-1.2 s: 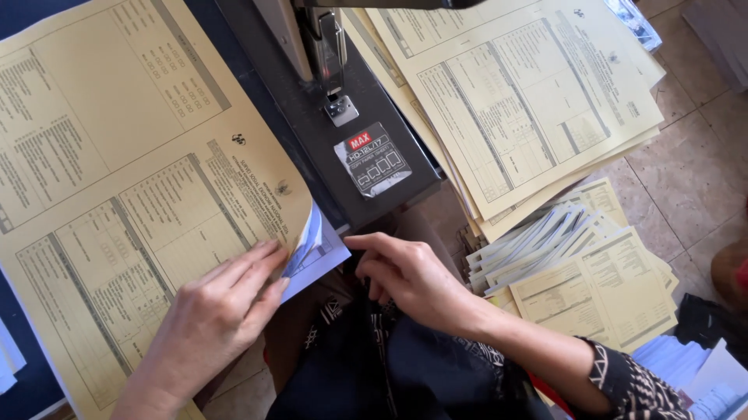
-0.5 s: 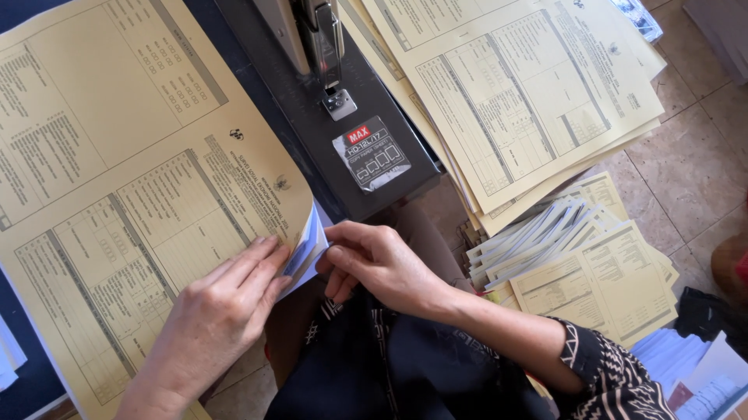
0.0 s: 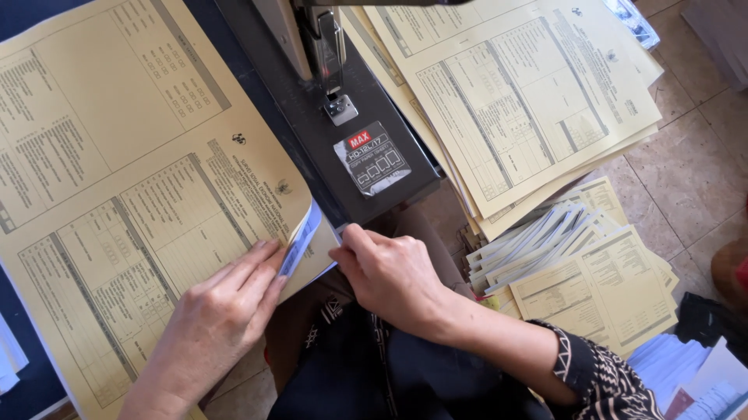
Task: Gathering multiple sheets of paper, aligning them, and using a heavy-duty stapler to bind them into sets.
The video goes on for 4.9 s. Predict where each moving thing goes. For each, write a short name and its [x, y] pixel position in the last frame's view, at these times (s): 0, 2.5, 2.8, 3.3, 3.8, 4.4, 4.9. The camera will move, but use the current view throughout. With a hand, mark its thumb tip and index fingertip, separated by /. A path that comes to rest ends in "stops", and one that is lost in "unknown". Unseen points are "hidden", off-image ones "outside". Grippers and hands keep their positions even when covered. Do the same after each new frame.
yellow-covered set of printed forms: [117, 187] [85, 180] [262, 170] [289, 138] [288, 146] [273, 138] [277, 134]
right hand: [335, 252]/[355, 253] [287, 203]/[288, 159] [410, 182]/[403, 133] [432, 125]/[420, 105] [433, 132]/[429, 114] [362, 57]/[344, 3] [358, 124]/[338, 33]

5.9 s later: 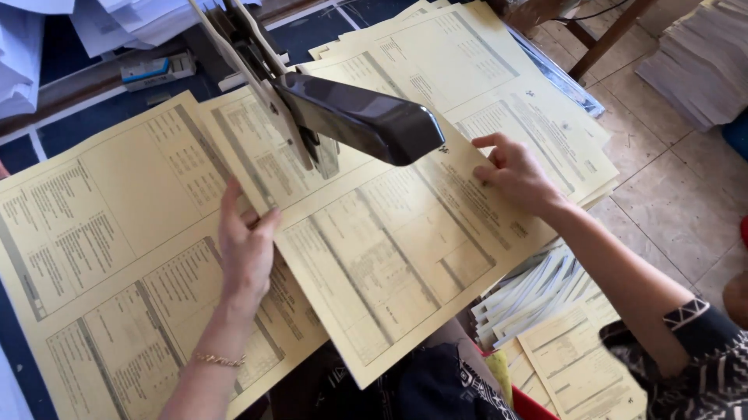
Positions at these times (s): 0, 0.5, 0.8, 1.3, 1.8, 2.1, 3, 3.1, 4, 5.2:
yellow-covered set of printed forms: [365, 183] [361, 172] [356, 174] [371, 169] [358, 179] [372, 173] [466, 133] stops
yellow-covered set of printed forms: [140, 262] [140, 262] [140, 262] [140, 262] [140, 262] [140, 262] [149, 277] [142, 280] [135, 283] [134, 271]
left hand: [282, 207]/[233, 168] [278, 203]/[237, 167] [278, 201]/[245, 166] [276, 201]/[244, 166] [278, 202]/[236, 165] [288, 209]/[246, 165] [254, 356]/[252, 335] [257, 356]/[257, 335] [278, 289]/[281, 290] outside
right hand: [475, 180]/[472, 149] [467, 127]/[457, 95] [314, 107]/[318, 82] [346, 222]/[330, 160] [348, 119]/[335, 104] [433, 334]/[433, 354] [507, 290]/[517, 330] [457, 333]/[457, 350] [269, 342]/[282, 289] [268, 228]/[260, 192]

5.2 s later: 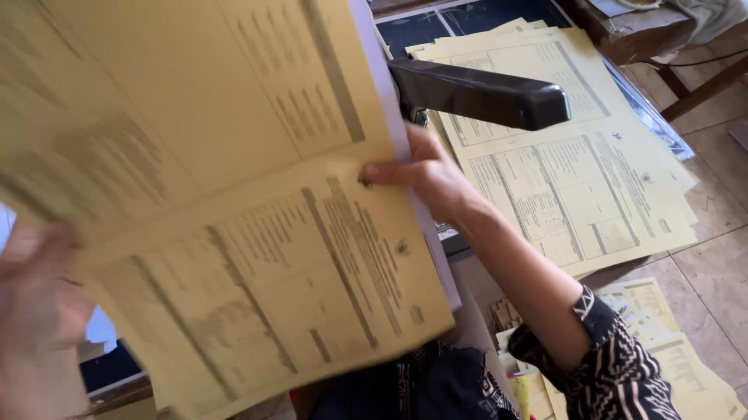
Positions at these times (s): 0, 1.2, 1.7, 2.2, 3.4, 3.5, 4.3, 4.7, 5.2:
yellow-covered set of printed forms: [222, 204] [125, 164] [137, 206] [163, 195] [373, 181] [372, 182] [357, 182] [369, 184] [435, 168]
right hand: [364, 179]/[357, 150] [301, 121]/[298, 90] [317, 136]/[308, 80] [334, 166]/[330, 115] [485, 206]/[476, 177] [489, 198]/[481, 179] [431, 184]/[433, 112] [438, 60]/[430, 48] [532, 193]/[537, 178]

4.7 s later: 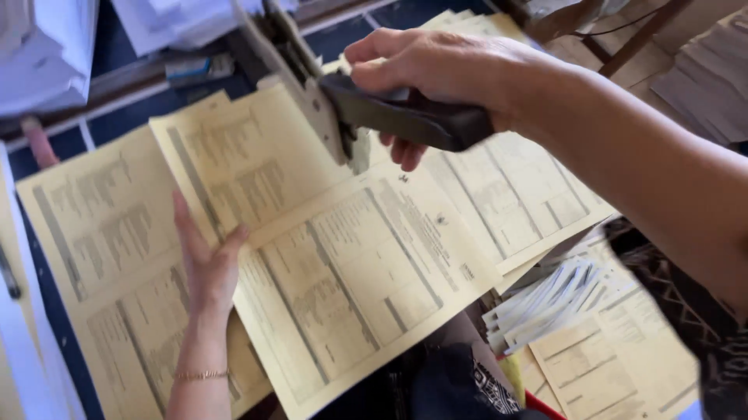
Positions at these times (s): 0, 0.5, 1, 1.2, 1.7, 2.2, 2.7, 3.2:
yellow-covered set of printed forms: [318, 208] [382, 178] [403, 161] [402, 157] [387, 165] [371, 172] [420, 169] [506, 130]
yellow-covered set of printed forms: [152, 262] [152, 262] [152, 262] [152, 262] [152, 262] [152, 262] [180, 254] [191, 252]
left hand: [241, 217]/[171, 183] [291, 193]/[243, 170] [308, 171]/[267, 150] [307, 168]/[268, 153] [306, 174]/[265, 157] [245, 209]/[221, 188] [127, 275]/[35, 290] [137, 270]/[24, 285]
right hand: [358, 77]/[352, 61] [483, 182]/[485, 166] [488, 112]/[483, 92] [407, 40]/[406, 47] [375, 195]/[366, 133] [444, 188]/[426, 198] [502, 274]/[508, 313] [523, 286]/[526, 323]

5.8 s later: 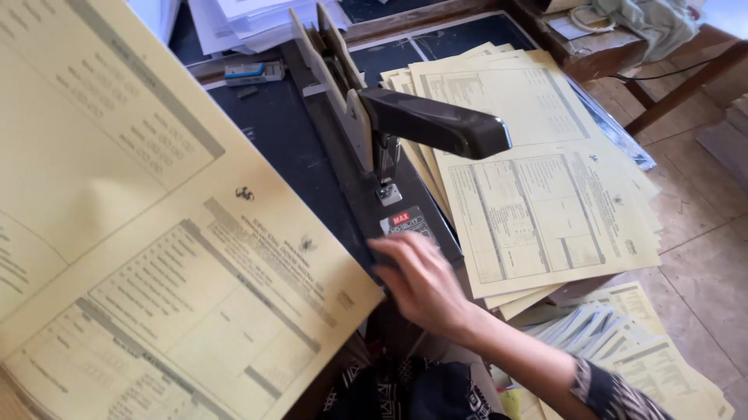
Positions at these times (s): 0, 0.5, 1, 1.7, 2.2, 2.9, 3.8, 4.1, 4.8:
yellow-covered set of printed forms: hidden [250, 257] [297, 250] [346, 215] [333, 213] [324, 214] [359, 208] [321, 226] [417, 178]
right hand: [373, 266]/[371, 240] [530, 286]/[535, 255] [521, 228]/[517, 228] [478, 248]/[472, 208] [513, 170]/[489, 159] [405, 210]/[400, 145] [495, 223]/[496, 220] [464, 290]/[479, 290] [547, 237]/[551, 213]

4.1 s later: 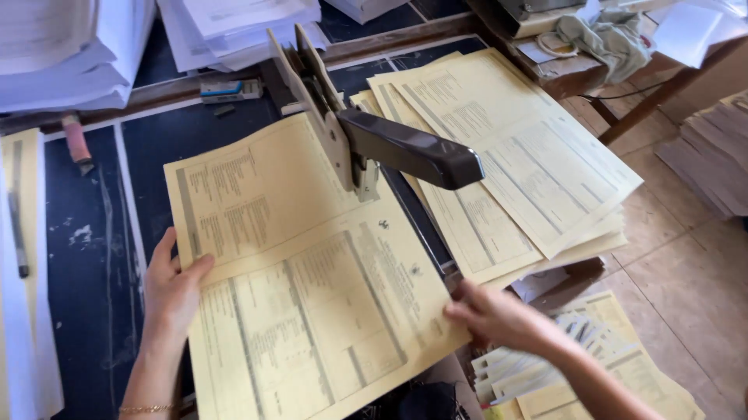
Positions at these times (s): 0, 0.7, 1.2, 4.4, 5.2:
yellow-covered set of printed forms: [298, 247] [390, 198] [379, 202] [431, 191] [431, 191]
left hand: [217, 254]/[177, 225] [314, 202]/[279, 178] [312, 203]/[280, 177] outside outside
right hand: [442, 308]/[456, 307] [519, 254]/[523, 230] [397, 117]/[391, 80] [359, 411]/outside [267, 298]/[265, 307]

